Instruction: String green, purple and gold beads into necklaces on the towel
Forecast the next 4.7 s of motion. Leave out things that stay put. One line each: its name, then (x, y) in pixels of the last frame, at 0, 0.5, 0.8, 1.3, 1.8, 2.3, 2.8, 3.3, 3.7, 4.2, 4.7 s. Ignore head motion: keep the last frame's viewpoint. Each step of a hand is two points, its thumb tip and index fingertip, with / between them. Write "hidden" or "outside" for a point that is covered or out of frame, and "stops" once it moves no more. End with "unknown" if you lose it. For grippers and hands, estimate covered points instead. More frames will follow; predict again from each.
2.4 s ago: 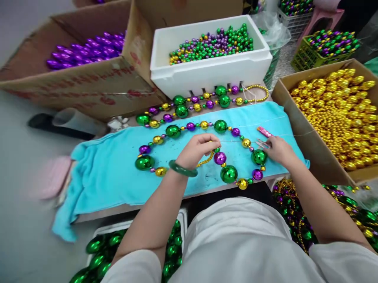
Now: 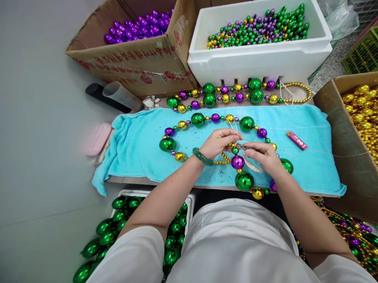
small scissors with wrapped handles: (250, 153) (250, 153) (252, 152) (251, 151) (260, 155) (294, 153) (304, 155) stops
thin white thread: (283, 151) (284, 151) (284, 151) (284, 151) (280, 128) (278, 129) (295, 126) stops
left hand: (242, 138)/(241, 140) (242, 137)/(242, 140) (243, 137)/(243, 139) (243, 137)/(243, 140) (247, 138)/(248, 141) (242, 132)/(245, 129) (247, 135)/(247, 129) (245, 134)/(245, 132) (256, 159)/(245, 135) (253, 159)/(249, 134) (255, 158)/(250, 133)
right hand: (244, 152)/(242, 147) (244, 151)/(240, 148) (245, 150)/(241, 148) (244, 151)/(242, 148) (252, 151)/(249, 149) (281, 151)/(285, 144) (245, 151)/(245, 150) (249, 143)/(248, 147) (251, 140)/(251, 143) (253, 137)/(255, 140) (294, 138)/(295, 136)

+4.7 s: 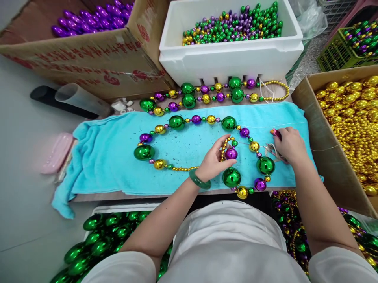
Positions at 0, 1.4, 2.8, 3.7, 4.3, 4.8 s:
pink lighter: (276, 134) (242, 143) (244, 141) (247, 137) (248, 134) (245, 143)
left hand: (237, 161)/(231, 135) (225, 172)/(230, 137) (227, 158)/(223, 130) (230, 162)/(227, 133) (232, 168)/(227, 136) (231, 171)/(229, 138)
right hand: (275, 136)/(277, 134) (240, 136)/(242, 149) (239, 137)/(242, 148) (232, 140)/(236, 141) (232, 140)/(235, 143) (246, 137)/(244, 150)

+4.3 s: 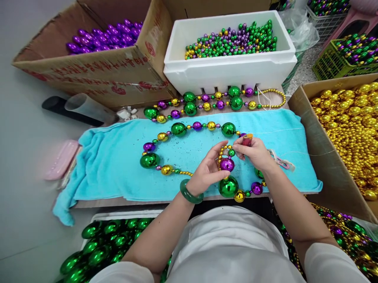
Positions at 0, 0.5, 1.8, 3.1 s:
green, purple and gold bead necklace: (204, 157) (207, 158) (207, 158) (185, 141)
pink lighter: (247, 141) (244, 149) (245, 146) (283, 132)
right hand: (232, 146)/(235, 149) (245, 143)/(243, 156) (247, 142)/(244, 148) unknown

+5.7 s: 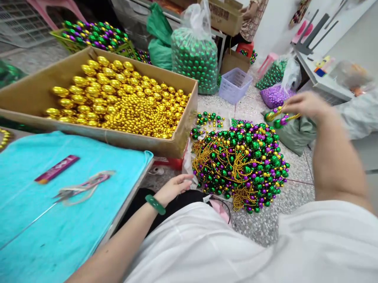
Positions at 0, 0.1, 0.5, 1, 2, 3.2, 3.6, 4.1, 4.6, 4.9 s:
green, purple and gold bead necklace: hidden (263, 132) (246, 163) (242, 162) hidden hidden hidden hidden hidden hidden
small scissors with wrapped handles: (83, 188) (83, 188) (83, 188) (83, 188) (83, 188) (83, 188) (73, 204) (77, 208) (48, 222) (48, 222)
long metal beading needle: (30, 224) (30, 224) (30, 224) (30, 224) (30, 224) (30, 224) (30, 224) (30, 224) (30, 224) outside
left hand: (194, 183)/(193, 179) (193, 185)/(192, 181) (193, 189)/(192, 185) (186, 190)/(188, 186) outside outside outside (26, 244)/(43, 231) (55, 246)/(49, 255) outside

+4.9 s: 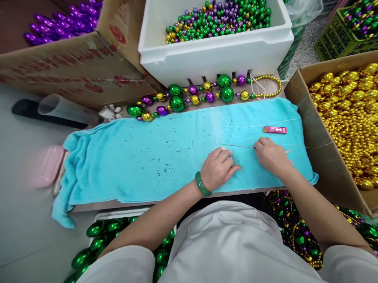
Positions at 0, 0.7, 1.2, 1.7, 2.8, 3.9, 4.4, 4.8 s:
long metal beading needle: (237, 145) (238, 140) (198, 136) (168, 146) (203, 144) (197, 149) (203, 147) (208, 145)
thin white thread: (235, 128) (235, 128) (235, 128) (235, 128) (214, 136) (187, 129) (213, 136) (213, 135)
left hand: (239, 167)/(231, 166) (233, 144)/(239, 143) (199, 126)/(202, 124) (169, 145)/(169, 147) (203, 149)/(208, 146) (197, 150)/(202, 147) (204, 148)/(209, 146) (208, 149)/(213, 147)
right hand: (257, 148)/(256, 150) (242, 140)/(246, 137) (264, 125)/(264, 120) (271, 134)/(276, 128) (209, 138)/(213, 141) unknown

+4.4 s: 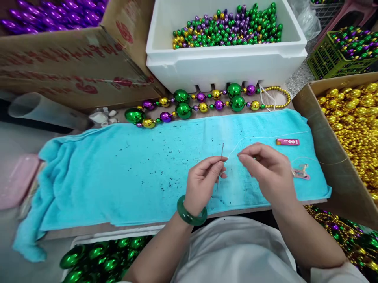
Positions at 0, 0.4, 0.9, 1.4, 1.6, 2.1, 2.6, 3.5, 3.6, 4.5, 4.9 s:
long metal beading needle: (220, 162) (224, 159) (224, 160) (225, 160) (225, 160) (227, 163) (217, 154) hidden hidden (265, 141) (265, 141)
thin white thread: (237, 151) (231, 148) (229, 149) (230, 150) (230, 149) (234, 151) (263, 139) (278, 139) (277, 140) (279, 143) (279, 143)
left hand: (223, 164)/(226, 160) (226, 163)/(229, 161) (224, 164)/(228, 161) (225, 164)/(229, 161) (225, 165)/(229, 161) (226, 167)/(230, 160) (213, 158)/(216, 155) (260, 146)/(259, 147) (260, 148)/(258, 148) (269, 130)/(267, 125) (301, 109)/(295, 105)
right hand: (242, 160)/(242, 164) (230, 152)/(233, 156) (230, 153)/(232, 155) (229, 149)/(232, 152) (229, 148)/(232, 150) (234, 151)/(234, 152) (331, 113)/(330, 117) (293, 121)/(287, 121) (302, 124)/(296, 126) (325, 111)/(327, 103) (351, 89)/(351, 85)

